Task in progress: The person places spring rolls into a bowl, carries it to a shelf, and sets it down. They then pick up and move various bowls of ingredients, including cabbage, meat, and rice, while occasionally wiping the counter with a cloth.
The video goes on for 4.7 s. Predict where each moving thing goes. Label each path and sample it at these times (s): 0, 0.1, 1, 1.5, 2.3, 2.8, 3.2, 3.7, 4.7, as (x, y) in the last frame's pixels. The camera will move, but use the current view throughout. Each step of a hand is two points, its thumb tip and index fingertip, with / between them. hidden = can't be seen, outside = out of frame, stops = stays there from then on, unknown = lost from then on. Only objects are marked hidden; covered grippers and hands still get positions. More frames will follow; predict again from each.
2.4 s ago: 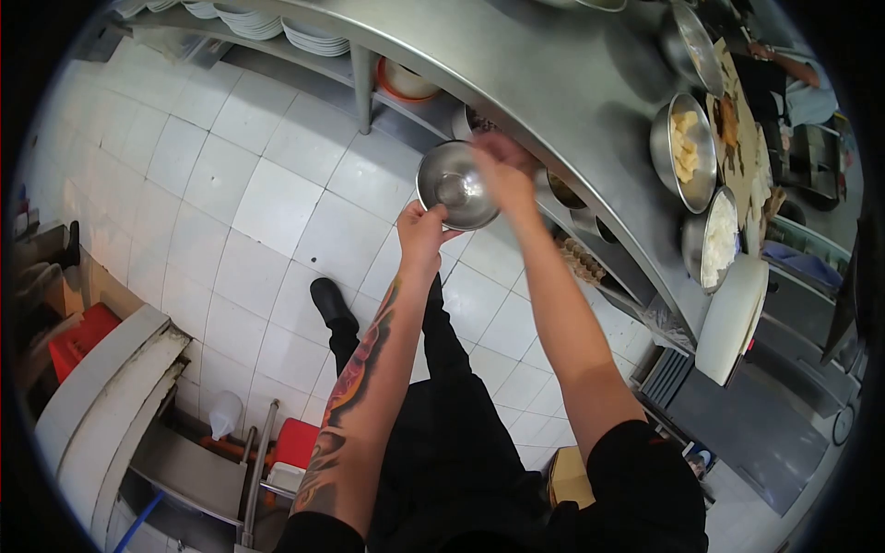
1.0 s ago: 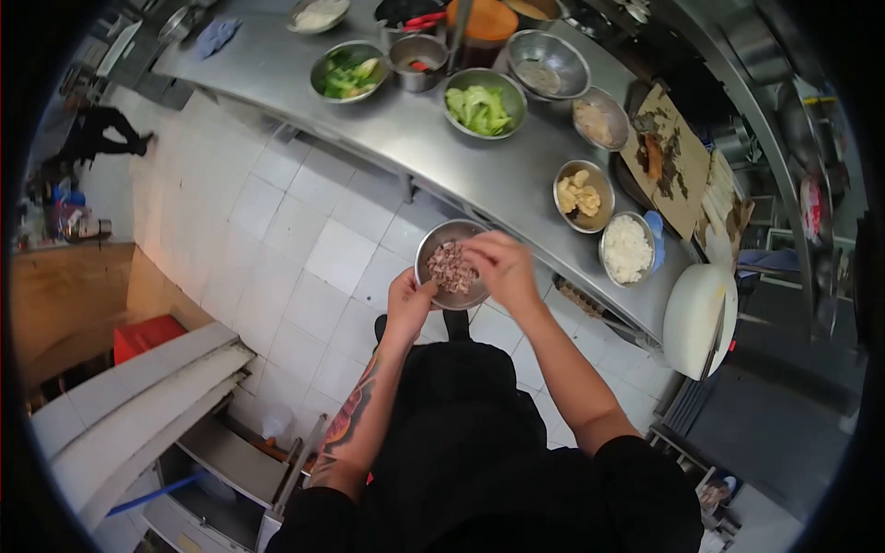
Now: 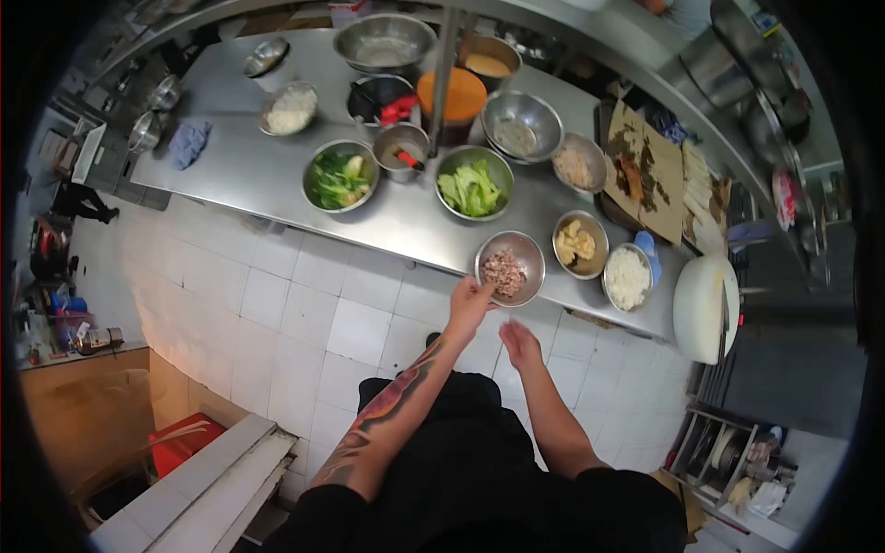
steel bowl for diced meat: (510, 268) (517, 250) stops
steel bowl for shredded vegetables: (144, 131) (144, 131) (108, 126) (90, 126) (145, 263) (386, 475) (446, 409) (525, 321) (528, 316)
pale blue cloth: (188, 142) (188, 142) (188, 142) (184, 147) (232, 141) stops
left hand: (488, 286)/(488, 282) (466, 292)/(469, 291) (126, 139)/(126, 136) (119, 141)/(119, 140) (189, 301)/(191, 300) (392, 481)/(397, 480) (449, 425)/(449, 423) (520, 337)/(521, 336) (524, 331)/(525, 333)
right hand: (516, 321)/(512, 315) (514, 339)/(511, 338) (195, 181)/(199, 179) (175, 151)/(175, 144) (253, 275)/(242, 257) (524, 324)/(531, 306) (531, 265)/(525, 252) (532, 257)/(527, 247) (545, 310)/(543, 298)

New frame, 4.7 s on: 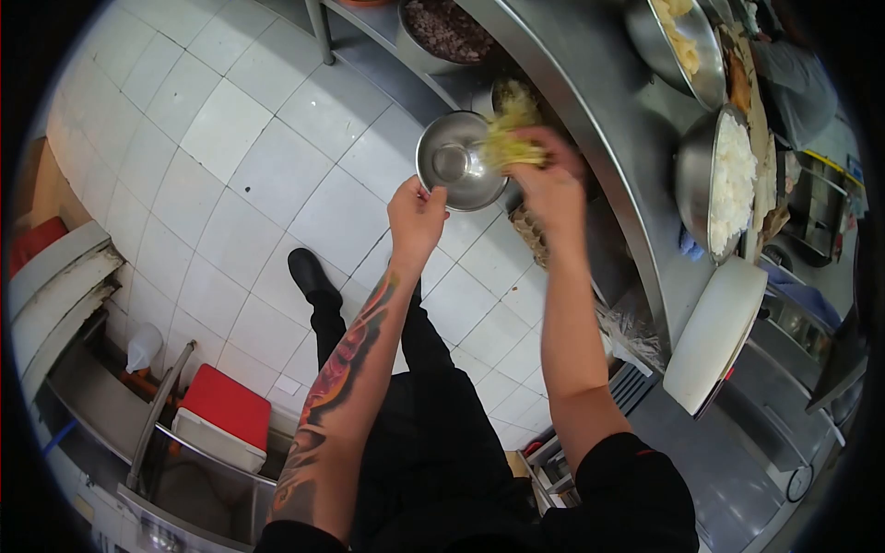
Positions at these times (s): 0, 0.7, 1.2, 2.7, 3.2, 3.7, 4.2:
steel bowl for shredded vegetables: (462, 162) (466, 169) (467, 169) (504, 199) (496, 217) (475, 326) (226, 78)
handful of shredded cabbage: (509, 142) (460, 168) (461, 168) (497, 201) (490, 215) (469, 322) (230, 81)
left hand: (441, 184)/(440, 191) (449, 193)/(445, 203) (450, 191)/(446, 201) (484, 220)/(482, 223) (471, 242)/(466, 246) (429, 346)/(432, 339) (159, 152)/(181, 139)
right hand: (507, 157)/(513, 132) (511, 104)/(514, 94) (516, 141)/(512, 135) (540, 202)/(542, 190) (523, 255)/(520, 235) (596, 370)/(589, 365) (656, 105)/(609, 79)

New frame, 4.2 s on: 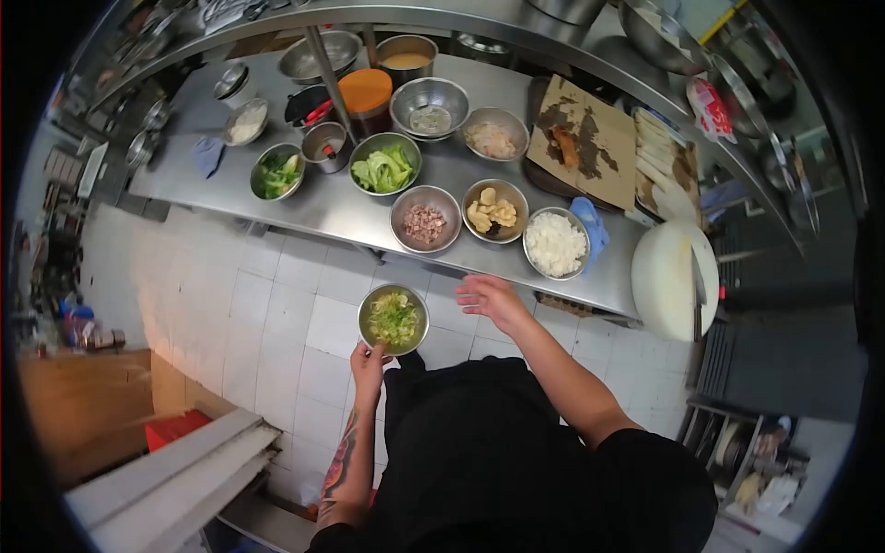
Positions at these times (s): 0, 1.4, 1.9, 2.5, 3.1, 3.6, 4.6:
steel bowl for shredded vegetables: (393, 319) (506, 272) (539, 246) stops
pale blue cloth: (207, 155) (207, 155) (207, 155) (207, 155) (207, 155) (185, 157) (215, 167)
steel bowl of white rice: (556, 243) (576, 250) (606, 249) (605, 262) (605, 262) (605, 262) hidden
handful of shredded cabbage: (393, 319) (505, 274) (537, 247) (537, 247) (537, 247) (537, 247) hidden
left hand: (381, 340)/(384, 335) (482, 278)/(485, 279) (517, 276)/(518, 280) (295, 406)/(297, 408) (272, 428)/(277, 430) (208, 379)/(214, 380) (142, 293)/(145, 296)
right hand: (474, 281)/(467, 277) (588, 275)/(590, 278) (609, 275)/(614, 278) (551, 308)/(551, 306) (209, 243)/(207, 248) (184, 149)/(181, 148) (197, 178)/(200, 171)

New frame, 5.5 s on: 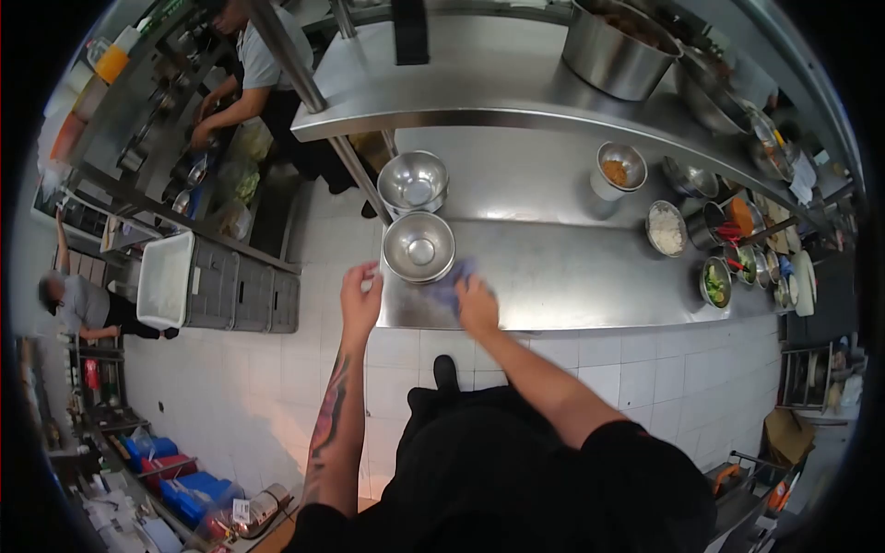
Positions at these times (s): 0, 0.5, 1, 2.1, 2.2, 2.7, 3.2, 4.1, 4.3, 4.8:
pale blue cloth: (449, 285) (536, 308) (541, 265) (575, 329) (578, 334) (603, 346) (541, 289) (582, 254) stops
empty steel bowl: (419, 246) (411, 241) (427, 244) (598, 290) (603, 296) (506, 281) (473, 319) (495, 295) (507, 281) (550, 239)
left hand: (382, 274)/(374, 264) (388, 226)/(384, 218) (409, 259)/(401, 263) (578, 309)/(574, 312) (583, 311)/(580, 312) (493, 298)/(491, 293) (450, 323)/(445, 325) (493, 310)/(490, 307) (506, 299)/(503, 301) (549, 253)/(545, 257)
right hand: (465, 293)/(462, 276) (546, 315)/(549, 298) (549, 278)/(548, 263) (594, 307)/(586, 296) (599, 312)/(586, 304) (616, 336)/(604, 325) (536, 302)/(540, 283) (593, 368)/(598, 363) (605, 419)/(603, 422) (570, 475)/(563, 475)

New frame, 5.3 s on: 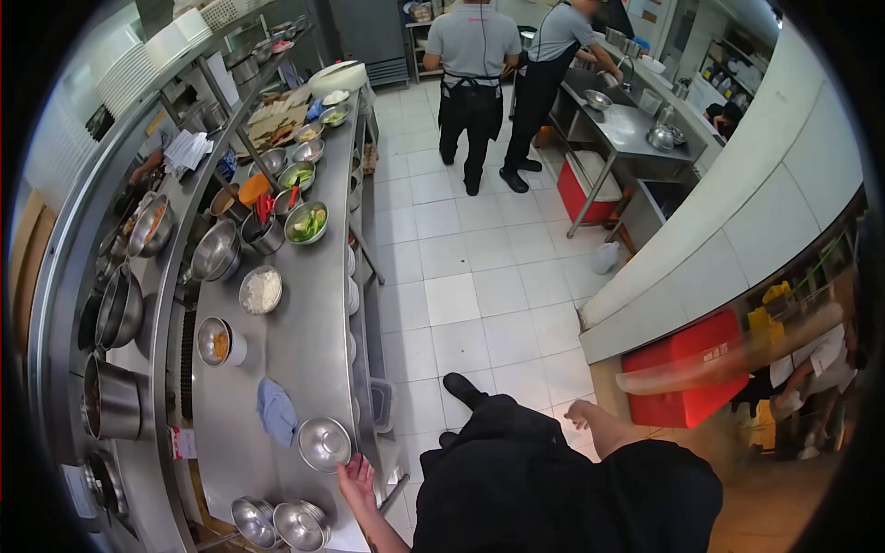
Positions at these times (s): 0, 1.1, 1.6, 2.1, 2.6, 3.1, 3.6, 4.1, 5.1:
pale blue cloth: (277, 411) (277, 411) (277, 411) (277, 411) (277, 411) (268, 382) (267, 392) (266, 394) (259, 391)
empty steel bowl: (325, 444) (305, 532) stops
left hand: (335, 461)/(348, 461) (359, 467)/(357, 466) (337, 398)/(336, 398) (357, 382)/(353, 381) (303, 400)/(290, 388) (293, 389)/(281, 378) (299, 399)/(278, 385) (299, 394)/(279, 381) (305, 366)/(287, 378)
right hand: (560, 410)/(570, 417) (502, 292)/(504, 296) (555, 325)/(557, 329) (510, 302)/(503, 303) (436, 328)/(429, 319) (370, 368)/(375, 371) (346, 330)/(352, 326) (336, 338)/(339, 336) (442, 238)/(443, 237)

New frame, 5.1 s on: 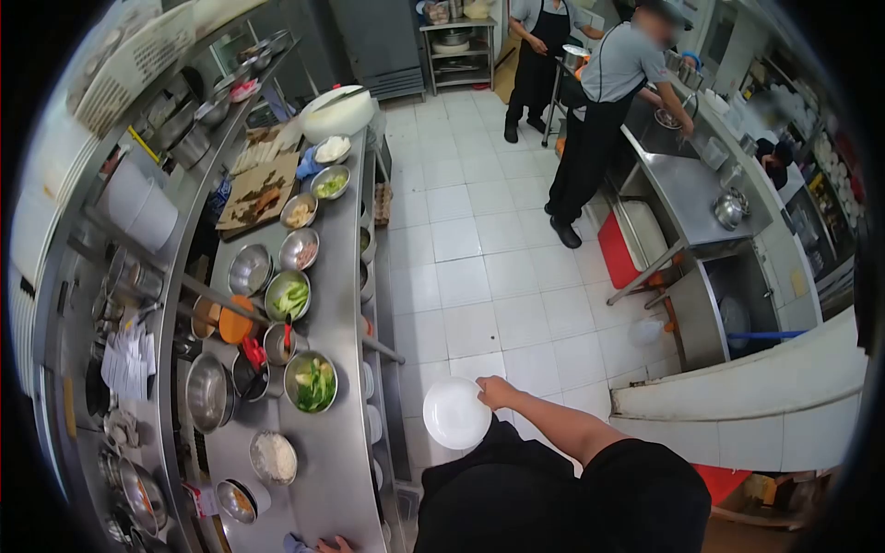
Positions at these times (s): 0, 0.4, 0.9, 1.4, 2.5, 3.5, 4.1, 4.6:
steel bowl for diced meat: (299, 250) (299, 250) (299, 250) (299, 250) (328, 177) (319, 231) (319, 238) (297, 242)
white plate: (456, 413) (441, 318) (400, 233) (367, 208) (391, 185) (338, 236) (334, 242) (319, 242)
steel bowl of yellow food pieces: (299, 212) (299, 212) (299, 212) (299, 212) (299, 212) (299, 212) (256, 225) (237, 237)
left hand: (339, 535)/(322, 539) (387, 429)/(385, 422) (345, 257)/(346, 258) (309, 242)/(322, 246) (325, 183)/(331, 198) (329, 244)/(332, 252) (338, 251)/(341, 255) (323, 251)/(328, 254)
right hand: (480, 389)/(481, 384) (473, 313)/(471, 311) (429, 227)/(428, 226) (385, 184)/(381, 189) (410, 167)/(405, 170) (345, 207)/(348, 215) (266, 223)/(269, 221) (345, 159)/(346, 168)

